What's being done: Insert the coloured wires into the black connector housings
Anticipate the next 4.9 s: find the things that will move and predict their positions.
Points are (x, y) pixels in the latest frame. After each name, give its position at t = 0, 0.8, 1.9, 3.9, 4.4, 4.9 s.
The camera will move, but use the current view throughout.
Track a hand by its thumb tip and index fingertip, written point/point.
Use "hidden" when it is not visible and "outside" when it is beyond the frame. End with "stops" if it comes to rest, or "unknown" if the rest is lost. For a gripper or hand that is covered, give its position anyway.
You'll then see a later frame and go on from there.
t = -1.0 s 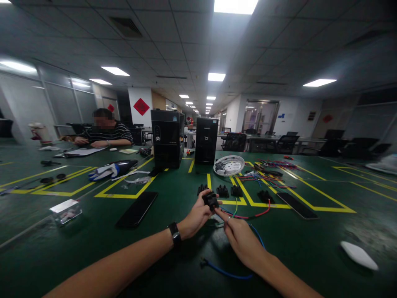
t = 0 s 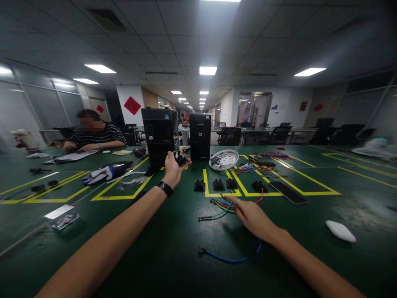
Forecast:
black connector housing: (180, 158) (247, 180) (243, 172) hidden (257, 176) (250, 180)
bunch of coloured wires: (228, 209) (238, 209) (239, 206) (236, 205) (254, 204) (250, 218)
left hand: (174, 152)/(180, 153) (256, 167)/(255, 166) (249, 175)/(246, 166) unknown
right hand: (236, 204)/(225, 193) (236, 225)/(234, 220) (252, 204)/(244, 216) (240, 195)/(239, 201) (227, 216)/(224, 204) unknown

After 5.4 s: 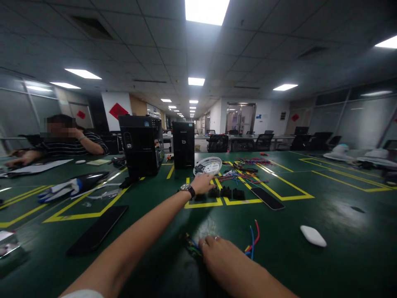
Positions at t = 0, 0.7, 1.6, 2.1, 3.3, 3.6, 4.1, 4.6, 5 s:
black connector housing: (178, 201) (174, 206) (169, 206) (165, 199) (164, 215) (163, 218) (162, 220) (166, 221) (164, 210)
bunch of coloured wires: (223, 251) (227, 268) (230, 270) hidden (213, 262) (216, 264) (216, 261) (221, 264) (227, 265)
left hand: (215, 186)/(215, 180) (175, 211)/(179, 197) (174, 216)/(175, 197) (173, 210)/(172, 193) (166, 216)/(171, 202) (165, 218)/(171, 204) (163, 219)/(171, 203) (165, 216)/(175, 202) (150, 199)/(164, 197)
right hand: (209, 256)/(200, 251) (240, 197)/(233, 190) (202, 263)/(208, 262) unknown

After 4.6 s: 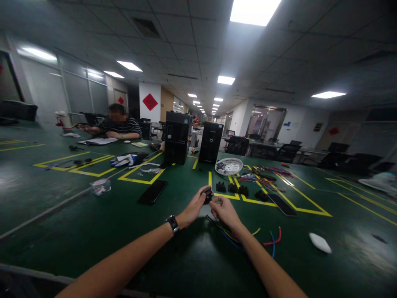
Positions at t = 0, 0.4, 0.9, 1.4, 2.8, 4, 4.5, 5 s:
black connector housing: (207, 195) (199, 188) (203, 185) hidden (202, 184) stops
black connector housing: (221, 187) (221, 187) (221, 187) (222, 187) (207, 198) (181, 188) (193, 183) (192, 183)
left hand: (205, 192)/(210, 186) (191, 179)/(198, 181) (201, 174)/(204, 181) (222, 183)/(219, 176) (206, 195)/(208, 187) (176, 176)/(180, 179) (190, 174)/(193, 178) (235, 194)/(236, 185)
right hand: (210, 200)/(212, 205) (215, 194)/(213, 205) (224, 204)/(224, 207) (218, 215)/(218, 219) (213, 200)/(216, 201) (231, 196)/(230, 202) (222, 207)/(224, 211) (216, 227)/(218, 223)

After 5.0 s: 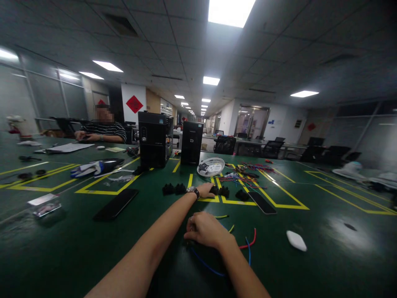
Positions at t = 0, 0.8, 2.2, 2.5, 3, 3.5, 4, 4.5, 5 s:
black connector housing: (214, 190) (176, 203) (177, 204) (179, 206) (170, 212) (159, 200) (194, 189) hidden hidden
bunch of coloured wires: (218, 247) (214, 244) (211, 247) (210, 247) (207, 245) (211, 240) (215, 241) (224, 229) (224, 229)
left hand: (215, 196)/(216, 186) (180, 214)/(175, 196) (183, 215)/(177, 199) (182, 219)/(182, 203) (166, 197)/(177, 196) (152, 188)/(159, 188) (198, 179)/(196, 179) (216, 186)/(217, 177) (218, 197)/(222, 190)
right hand: (187, 238)/(190, 232) (193, 227)/(190, 224) (182, 213)/(190, 208) (183, 212)/(193, 208) (171, 218)/(175, 229) (200, 205)/(200, 209) (197, 215)/(197, 211) (173, 271)/(183, 248) (175, 263)/(178, 251)

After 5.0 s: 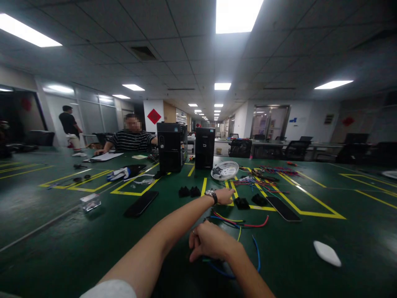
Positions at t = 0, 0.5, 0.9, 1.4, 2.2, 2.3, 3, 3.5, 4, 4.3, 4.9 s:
black connector housing: (241, 203) (237, 202) (196, 192) (193, 204) (194, 204) (195, 204) (191, 203) (170, 199) (216, 182) (226, 189) hidden
bunch of coloured wires: (237, 233) (235, 238) (226, 239) (228, 237) (229, 234) (229, 234) (233, 231) (231, 233) (240, 230) stops
left hand: (231, 201)/(235, 194) (236, 209)/(242, 199) (198, 203)/(197, 189) (191, 212)/(191, 197) (193, 212)/(194, 196) (192, 212)/(195, 196) (188, 202)/(195, 195) (163, 190)/(169, 191) (223, 179)/(219, 180) (231, 185)/(229, 188) (265, 209)/(264, 198)
right hand: (189, 261)/(191, 251) (194, 258)/(194, 247) (197, 223)/(198, 219) (201, 204)/(206, 204) (196, 209)/(203, 203) (197, 209)/(203, 204) (196, 211)/(199, 217) (208, 202)/(208, 207) (200, 225)/(205, 222) (196, 238)/(201, 230) (205, 226)/(199, 217)

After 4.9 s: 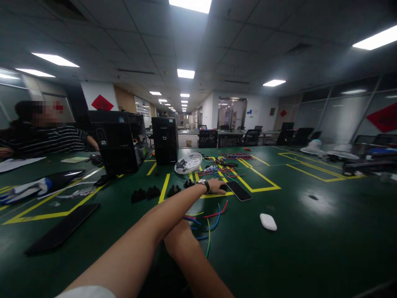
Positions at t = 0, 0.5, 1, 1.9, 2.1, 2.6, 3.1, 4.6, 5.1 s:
black connector housing: (223, 188) (179, 184) (135, 219) (132, 224) (135, 226) (136, 226) (114, 222) (194, 186) (182, 191)
bunch of coloured wires: (203, 222) (205, 220) (193, 231) (192, 225) (193, 225) (195, 223) (192, 226) (188, 219) (188, 219)
left hand: (227, 194)/(226, 183) (182, 194)/(179, 168) (143, 230)/(141, 206) (144, 233)/(143, 213) (144, 234)/(146, 217) (144, 234)/(146, 216) (119, 223)/(133, 205) (138, 201)/(137, 188) (141, 208)/(138, 198)
right hand: (163, 229)/(157, 220) (165, 217)/(161, 213) (151, 214)/(153, 224) (146, 224)/(149, 229) (148, 229)/(152, 232) (150, 223)/(154, 227) (140, 220)/(147, 234) (195, 176)/(195, 179) outside

